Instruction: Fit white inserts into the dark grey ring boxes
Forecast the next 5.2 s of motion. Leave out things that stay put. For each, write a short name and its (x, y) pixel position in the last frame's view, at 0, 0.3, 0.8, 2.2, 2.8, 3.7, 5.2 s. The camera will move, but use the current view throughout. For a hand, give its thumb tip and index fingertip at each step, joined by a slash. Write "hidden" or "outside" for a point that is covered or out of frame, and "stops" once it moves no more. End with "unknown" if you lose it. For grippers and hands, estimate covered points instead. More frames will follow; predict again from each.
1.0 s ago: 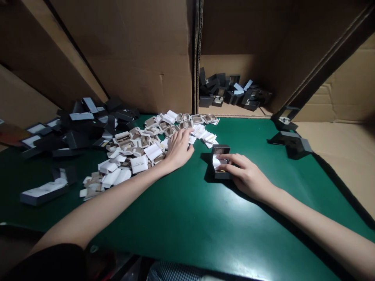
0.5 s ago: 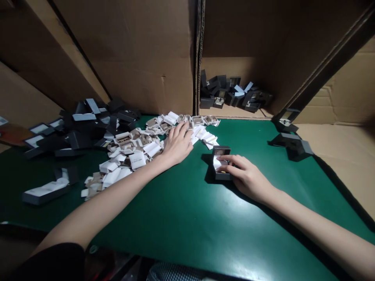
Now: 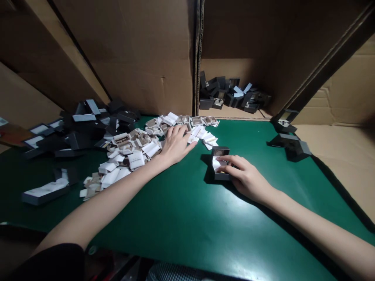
white folded cardboard insert: (186, 129) (191, 137) (220, 159) (220, 162) (227, 169) (232, 170) (223, 164)
left hand: (196, 141)/(194, 135) (201, 135)/(205, 130) (219, 154)/(214, 151) (222, 167)/(226, 156) (226, 167)/(232, 162) (226, 171)/(228, 170) (217, 176)/(222, 140)
right hand: (235, 173)/(218, 172) (233, 173)/(218, 171) (232, 170)/(224, 168) (234, 175)/(227, 169) (236, 177)/(233, 164) (233, 182)/(235, 170) (227, 174)/(225, 166)

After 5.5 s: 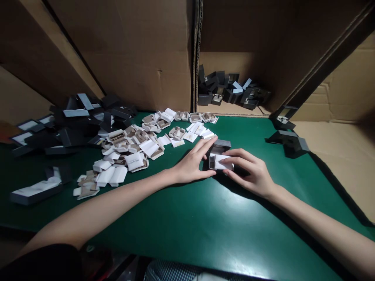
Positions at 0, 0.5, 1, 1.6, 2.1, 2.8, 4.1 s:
left hand: (215, 173)/(222, 137) (216, 174)/(223, 139) (214, 172)/(222, 139) (217, 169)/(224, 151) (215, 165)/(216, 165) (216, 165)/(213, 171) (217, 173)/(225, 168)
right hand: (227, 172)/(222, 164) (222, 171)/(218, 164) (230, 166)/(220, 163) (225, 167)/(221, 163) (225, 164)/(222, 160) (224, 165)/(222, 165) (232, 162)/(224, 159)

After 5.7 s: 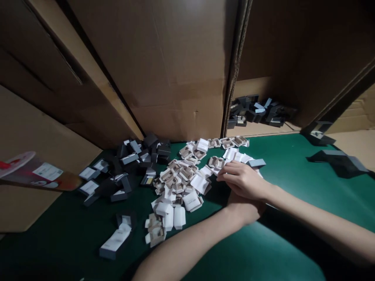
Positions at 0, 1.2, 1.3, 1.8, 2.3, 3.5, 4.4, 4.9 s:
dark grey ring box: (255, 167) (253, 165) (253, 164) (253, 164) (266, 183) (262, 172) (271, 177) (270, 178)
white folded cardboard insert: hidden (259, 173) (259, 174) (259, 174) (271, 184) (262, 180) (271, 184) (272, 185)
white square lid insert: hidden (207, 173) (207, 173) (207, 176) (230, 160) (287, 158) (271, 172) (267, 175)
left hand: (266, 197)/(265, 182) (264, 197)/(263, 177) (265, 197)/(262, 176) (264, 196)/(262, 175) (267, 203)/(276, 187) (265, 190)/(274, 186) (270, 193)/(284, 190) (271, 195)/(285, 191)
right hand: (226, 178)/(219, 183) (216, 166)/(213, 167) (216, 169)/(212, 170) (211, 173)/(205, 172) (239, 156)/(235, 153) (289, 163)/(293, 153) (274, 173)/(269, 171) (268, 173)/(265, 162)

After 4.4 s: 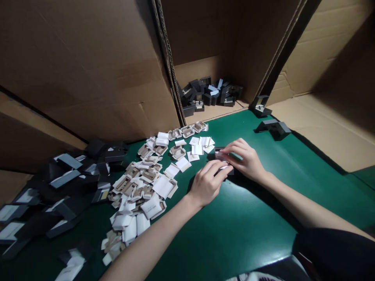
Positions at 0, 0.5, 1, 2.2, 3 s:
dark grey ring box: (223, 159) (224, 160) (226, 162) (187, 162) (88, 149)
white folded cardboard insert: (224, 166) (225, 167) (228, 170) (187, 173) (90, 147)
left hand: (224, 175)/(234, 168) (225, 176)/(235, 170) (227, 177)/(234, 168) (179, 157)/(185, 151) (100, 139)/(59, 127)
right hand: (224, 155)/(221, 155) (222, 156)/(219, 146) (222, 158)/(220, 152) (217, 169)/(212, 159) (241, 141)/(237, 136)

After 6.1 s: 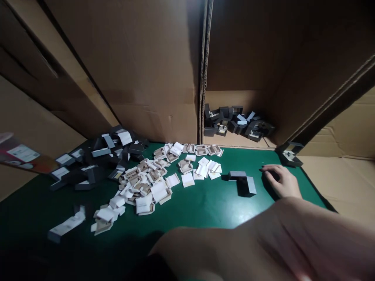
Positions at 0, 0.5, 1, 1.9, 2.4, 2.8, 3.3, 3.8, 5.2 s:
dark grey ring box: (244, 182) (244, 182) (244, 182) (235, 178) (235, 177) (234, 177) (231, 174) (235, 177) (235, 181)
white square lid insert: (202, 170) (202, 170) (202, 170) (202, 170) (213, 170) (220, 171) (235, 194) (235, 196) (240, 176)
right hand: (267, 172)/(263, 172) (265, 174)/(262, 173) (264, 174)/(260, 171) (239, 195)/(232, 185) (242, 189)/(243, 181) (239, 190)/(237, 182) (247, 187)/(243, 181) (240, 194)/(237, 186) (252, 188)/(244, 181)

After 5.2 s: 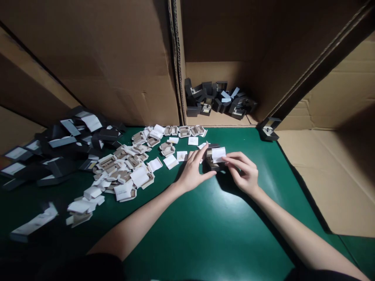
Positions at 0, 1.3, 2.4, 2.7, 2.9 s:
left hand: (215, 172)/(209, 145) (215, 172)/(210, 145) (215, 173)/(211, 145) (215, 174)/(216, 163) (216, 175)/(218, 166)

